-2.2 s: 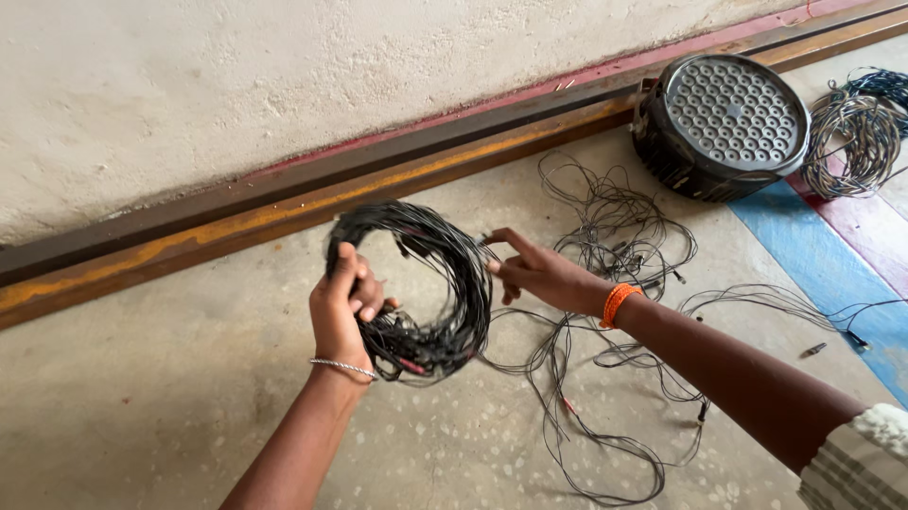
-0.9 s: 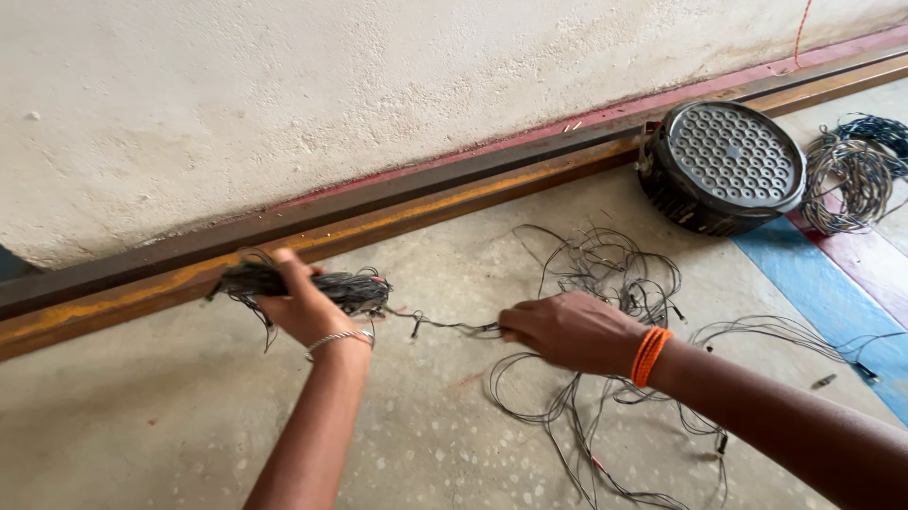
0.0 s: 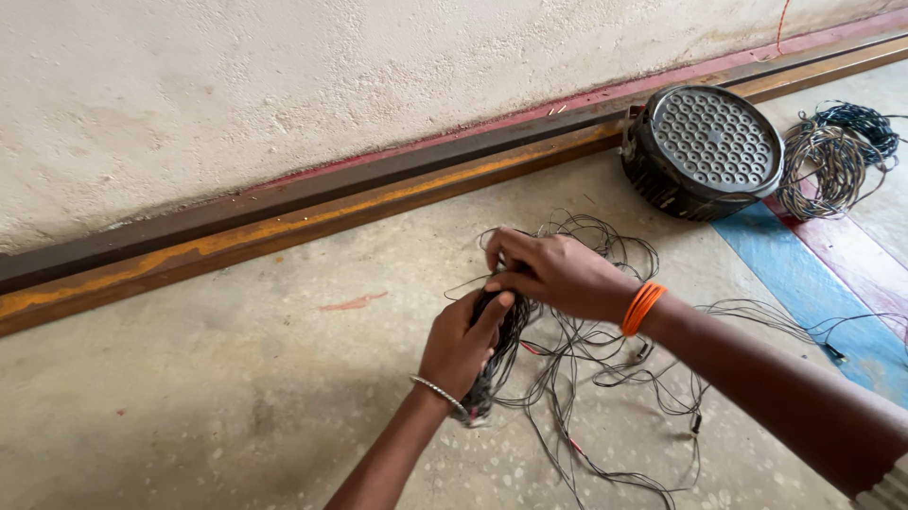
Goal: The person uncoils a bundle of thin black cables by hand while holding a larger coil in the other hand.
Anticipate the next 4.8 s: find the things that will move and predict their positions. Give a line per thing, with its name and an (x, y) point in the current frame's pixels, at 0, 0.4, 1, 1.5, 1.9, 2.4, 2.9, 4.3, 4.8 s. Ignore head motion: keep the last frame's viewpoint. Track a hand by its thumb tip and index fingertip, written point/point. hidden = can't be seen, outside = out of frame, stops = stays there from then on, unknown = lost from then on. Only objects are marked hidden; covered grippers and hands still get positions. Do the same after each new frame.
large coil of black cable: (487, 354) (460, 341) (407, 272) (411, 247) (444, 259) (461, 305) (429, 251) (494, 274) (472, 330)
loose tangle of thin black cables: (585, 340) (596, 333) (615, 311) (634, 308) (617, 307) (617, 307) (603, 322) (609, 341) (604, 329)
left hand: (505, 298)/(502, 320) (429, 277)/(447, 329) (342, 207)/(376, 250) (342, 183)/(374, 222) (386, 178)/(412, 225) (447, 218)/(434, 279) (343, 170)/(369, 224) (475, 235)/(506, 265) (487, 281)/(463, 319)
right hand: (492, 285)/(502, 266) (556, 278)/(562, 296) (614, 267)/(618, 266) (685, 209)/(709, 215) (620, 268)/(625, 187) (528, 298)/(505, 263) (560, 310)/(560, 315) (493, 269)/(495, 259) (534, 249)/(536, 226)

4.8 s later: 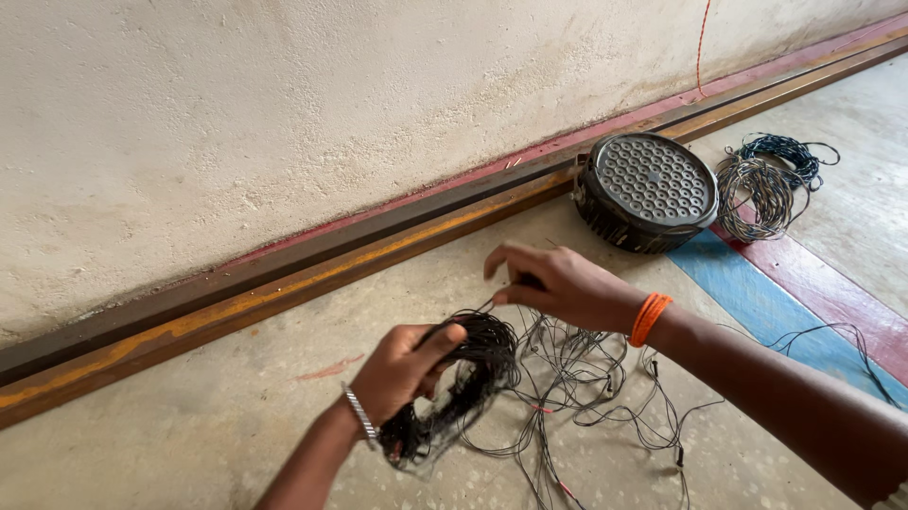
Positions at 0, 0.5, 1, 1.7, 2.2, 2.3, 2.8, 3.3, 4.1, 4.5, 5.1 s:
large coil of black cable: (447, 385) (432, 370) (426, 374) (435, 371) (350, 357) (348, 356) (346, 198) (327, 88) outside (364, 5) (276, 75)
loose tangle of thin black cables: (575, 368) (569, 382) (569, 382) (569, 382) (569, 376) (568, 373) (583, 336) (587, 294) (582, 282) (561, 292) (557, 292)
left hand: (455, 336)/(438, 374) (377, 276)/(378, 332) (413, 336)/(404, 348) (430, 347)/(411, 374) (319, 303)/(321, 331) (325, 301)/(324, 329) (324, 113)/(320, 152) outside/(296, 31) outside outside outside/(246, 20)
right hand: (496, 300)/(497, 277) (479, 344)/(464, 369) (458, 343)/(479, 348) (464, 330)/(463, 306) (484, 358)/(479, 360) (482, 327)/(479, 323) (528, 237)/(535, 260) (612, 151)/(617, 167) (634, 134)/(625, 159) (587, 174)/(572, 201) (477, 222)/(489, 224)

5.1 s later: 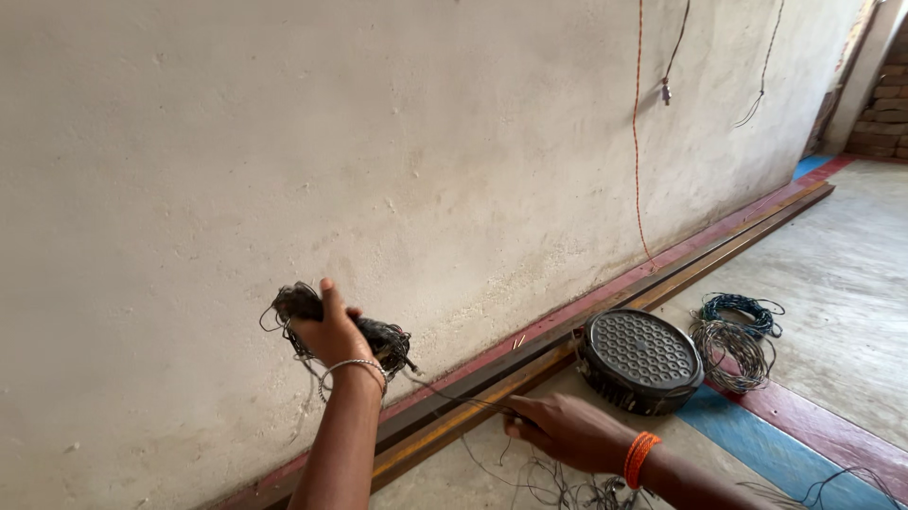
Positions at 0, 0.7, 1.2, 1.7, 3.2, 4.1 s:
large coil of black cable: (340, 330) (519, 414) (459, 396) (473, 382) (446, 302) (395, 340)
loose tangle of thin black cables: (589, 492) (600, 481) (603, 492) (607, 487) (606, 506) (602, 509)
left hand: (327, 279)/(320, 295) (514, 306)/(521, 363) (499, 321)/(460, 358) (468, 281)/(451, 340) (372, 225)/(389, 275) (380, 254)/(384, 306)
right hand: (507, 428)/(516, 426) (515, 334)/(523, 323) (530, 337)/(530, 327) (556, 326)/(545, 323) (520, 398)/(520, 392) (627, 340)/(617, 376)

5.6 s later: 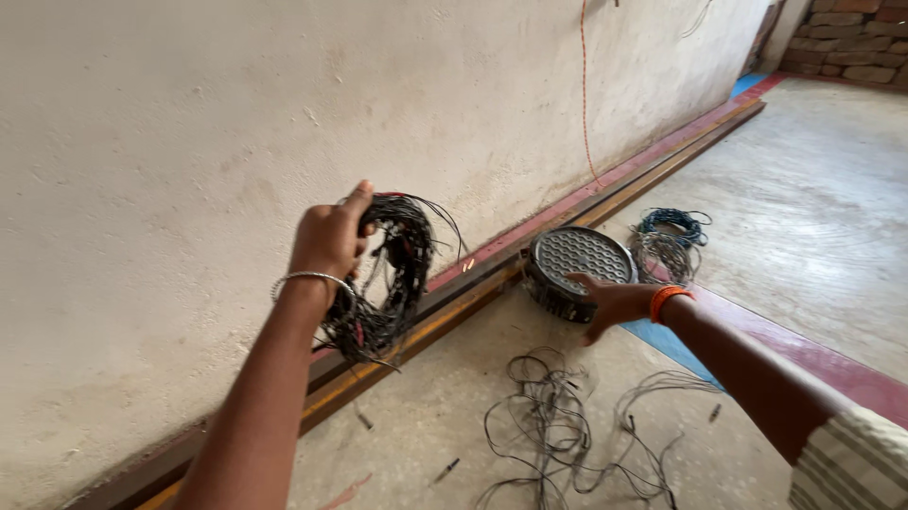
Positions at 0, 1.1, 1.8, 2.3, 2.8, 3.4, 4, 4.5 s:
large coil of black cable: (380, 276) (363, 275) (419, 355) (422, 337) (393, 312) (397, 364) (416, 336) (412, 286)
loose tangle of thin black cables: (553, 425) (545, 414) (542, 404) (535, 413) (534, 407) (538, 408) (525, 405) (539, 399)
left hand: (366, 184)/(376, 233) (306, 190)/(336, 234) (455, 270)/(427, 312) (429, 246)/(415, 296) (415, 222)/(394, 266) (445, 281)/(413, 322) (436, 274)/(423, 302) (397, 196)/(390, 237)
right hand: (587, 345)/(565, 273) (457, 386)/(483, 398) (517, 274)/(539, 291) (410, 301)/(414, 319) (501, 323)/(491, 305) (507, 334)/(521, 346) (407, 318)/(406, 338) (478, 330)/(478, 274)

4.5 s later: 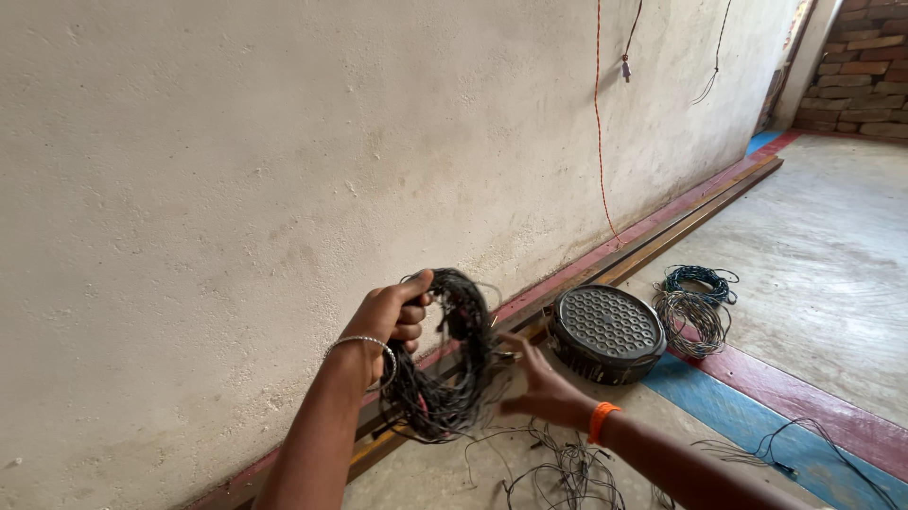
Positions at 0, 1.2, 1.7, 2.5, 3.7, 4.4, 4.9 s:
large coil of black cable: (440, 354) (286, 326) (481, 432) (454, 372) (385, 317) (420, 300) (353, 325)
loose tangle of thin black cables: (567, 475) (560, 492) (565, 495) (564, 489) (620, 490) (589, 498) (564, 492)
left hand: (428, 269)/(420, 306) (305, 273)/(296, 284) (479, 333)/(490, 369) (445, 278)/(442, 333) (354, 235)/(366, 290) (368, 232)/(397, 279) (286, 278)/(334, 299)
right hand: (503, 398)/(503, 340) (463, 425)/(474, 429) (453, 345)/(463, 339) (523, 321)/(506, 328) (648, 390)/(647, 386) (439, 490)/(456, 439) (483, 435)/(468, 446)

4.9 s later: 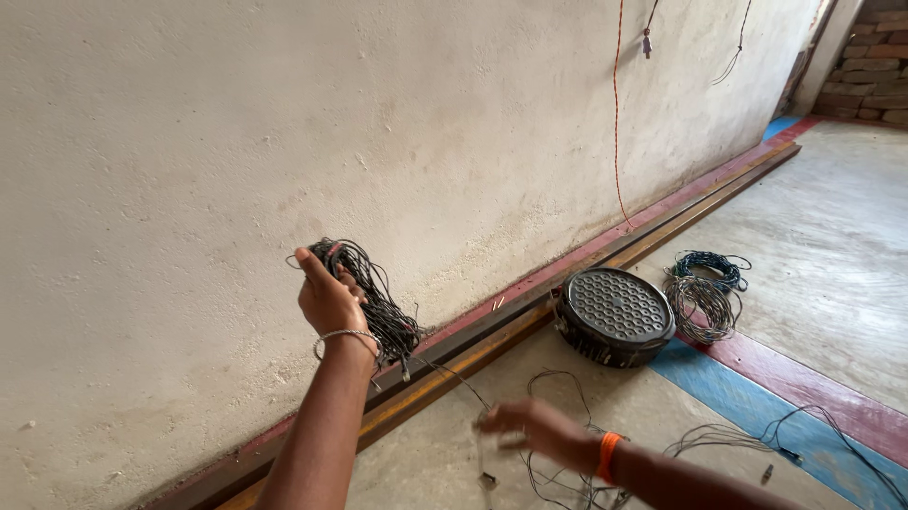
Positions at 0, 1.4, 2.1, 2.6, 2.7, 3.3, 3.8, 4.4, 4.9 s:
large coil of black cable: (362, 300) (463, 370) (441, 333) (359, 280) (344, 289) (356, 301) (320, 270) (403, 332) (461, 380)
loose tangle of thin black cables: (570, 468) (583, 484) (586, 467) (580, 479) (578, 481) (524, 482) (584, 459) (582, 440) (552, 443)
left hand: (294, 251)/(343, 273) (478, 318)/(474, 339) (442, 242)/(422, 292) (276, 228)/(320, 261) (272, 235)/(312, 270) (393, 256)/(379, 248) (313, 225)/(317, 235) (410, 293)/(394, 288) (456, 297)/(463, 297)
right hand: (491, 411)/(477, 422) (463, 369)/(469, 316) (500, 375)/(496, 326) (480, 391)/(481, 421) (475, 405)/(480, 427) (463, 355)/(459, 360) (545, 314)/(548, 307) (539, 309)/(541, 309) (460, 327)/(455, 324)

